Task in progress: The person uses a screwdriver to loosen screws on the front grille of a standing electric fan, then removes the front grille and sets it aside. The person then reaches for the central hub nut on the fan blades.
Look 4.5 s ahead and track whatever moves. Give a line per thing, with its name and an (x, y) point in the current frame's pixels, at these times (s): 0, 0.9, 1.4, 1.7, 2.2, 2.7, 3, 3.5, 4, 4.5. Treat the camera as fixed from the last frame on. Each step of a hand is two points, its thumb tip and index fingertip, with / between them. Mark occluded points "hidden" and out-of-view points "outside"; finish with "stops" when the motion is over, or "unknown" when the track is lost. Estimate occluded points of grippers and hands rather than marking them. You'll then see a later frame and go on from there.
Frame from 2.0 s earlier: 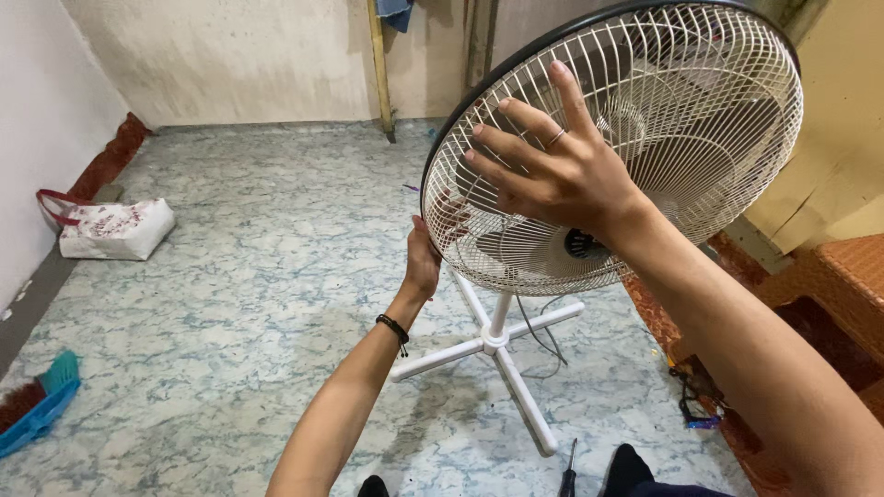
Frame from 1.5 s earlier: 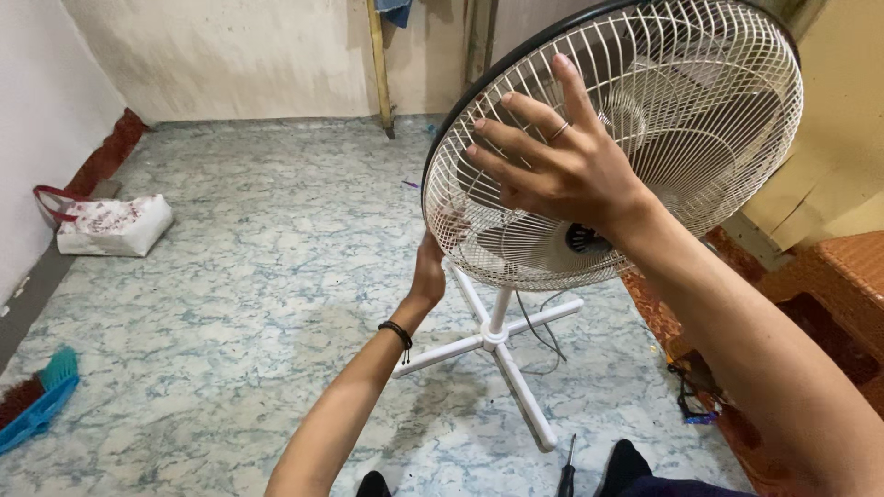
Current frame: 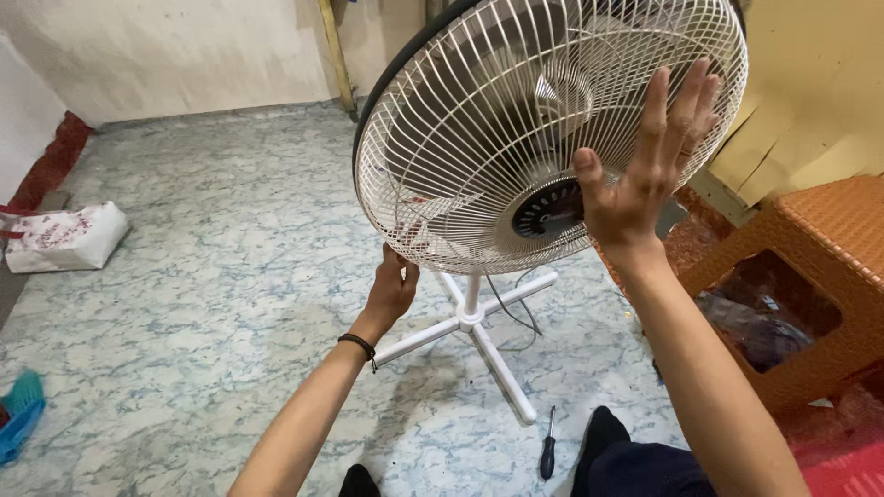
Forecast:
white wire front fan grille: (550, 145) (553, 151) (558, 154) (553, 153) (566, 147) stops
left hand: (412, 260)/(406, 234) (427, 270)/(413, 229) (429, 270)/(429, 242) (421, 268)/(421, 231) (401, 82)/(409, 35) (512, 12)/(501, 4) (508, 16)/(491, 6) (509, 17)/(498, 10) (504, 9)/outside outside
right hand: (584, 155)/(661, 82) (595, 148)/(668, 80) (604, 152)/(678, 83) (598, 150)/(673, 82) (603, 155)/(675, 81) (599, 156)/(673, 83) (598, 156)/(672, 83) (601, 153)/(673, 84) (598, 153)/(669, 85) (593, 156)/(664, 87)

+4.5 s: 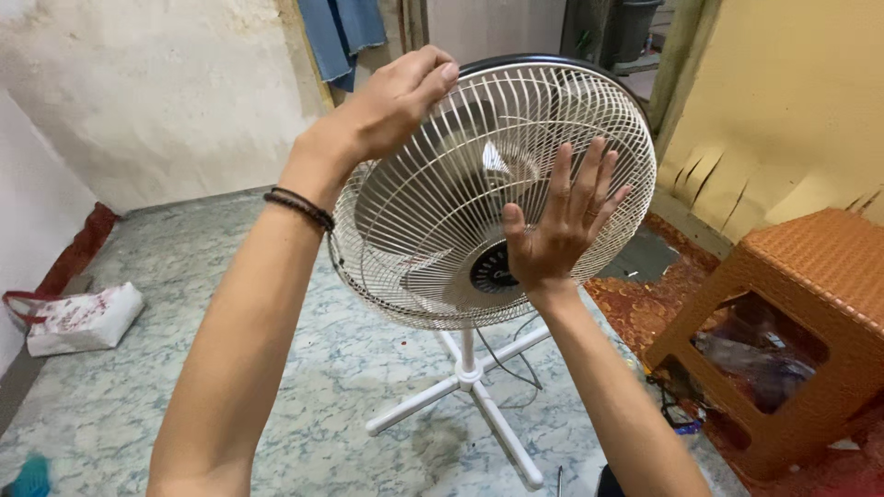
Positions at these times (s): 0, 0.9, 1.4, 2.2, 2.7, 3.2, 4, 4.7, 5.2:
white wire front fan grille: (495, 202) (499, 205) (479, 229) (473, 278) (428, 347) (306, 444) (254, 441) (267, 442) (269, 427)
left hand: (448, 71)/(447, 73) (428, 78)/(374, 69) (448, 144)/(383, 88) (476, 247)/(388, 212) (417, 336)/(336, 301) (259, 472)/(176, 450) outside outside outside
right hand: (513, 206)/(566, 146) (623, 174)/(660, 157) (600, 193)/(638, 179) (592, 235)/(640, 212) (572, 282)/(593, 247) (437, 409)/(432, 393) (344, 463)/(351, 448) (358, 470)/(360, 460) (356, 464)/(356, 461)

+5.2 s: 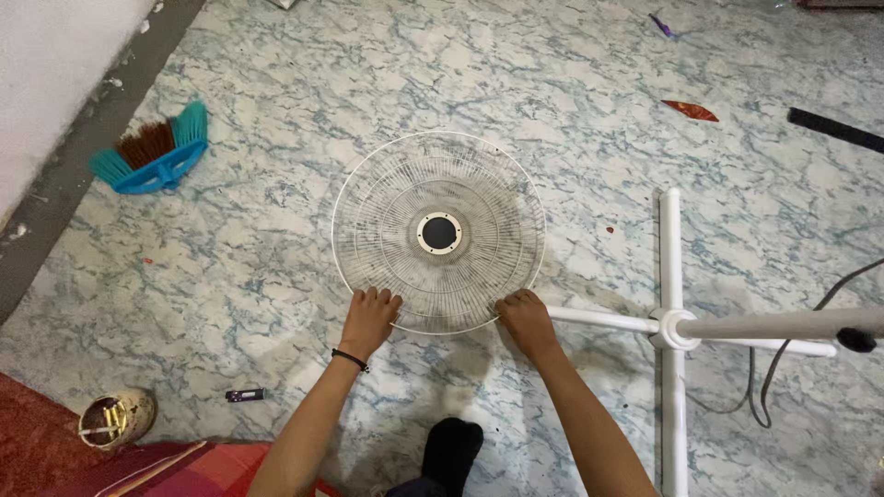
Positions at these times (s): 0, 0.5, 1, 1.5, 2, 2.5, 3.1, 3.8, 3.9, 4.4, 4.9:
white wire front fan grille: (439, 233) (438, 227) (428, 264) stops
left hand: (394, 315)/(394, 302) (391, 313)/(400, 296) (483, 339)/(483, 310) outside outside outside outside outside outside outside outside
right hand: (500, 314)/(501, 313) (503, 316)/(499, 300) (573, 331)/(572, 327) outside outside outside outside outside outside outside outside

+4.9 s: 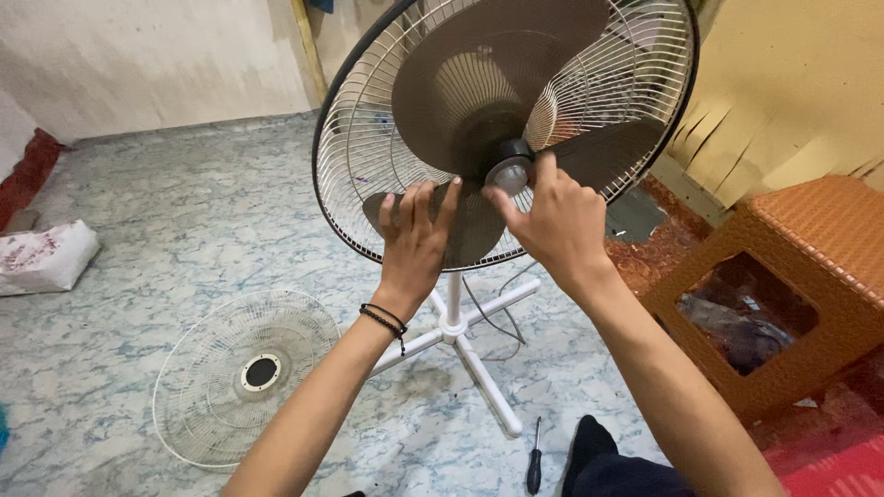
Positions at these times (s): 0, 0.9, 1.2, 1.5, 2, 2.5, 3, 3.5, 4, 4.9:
right hand: (495, 191)/(539, 179) (492, 198)/(535, 178) (496, 196)/(525, 175) (493, 203)/(526, 167) (499, 203)/(518, 175) stops

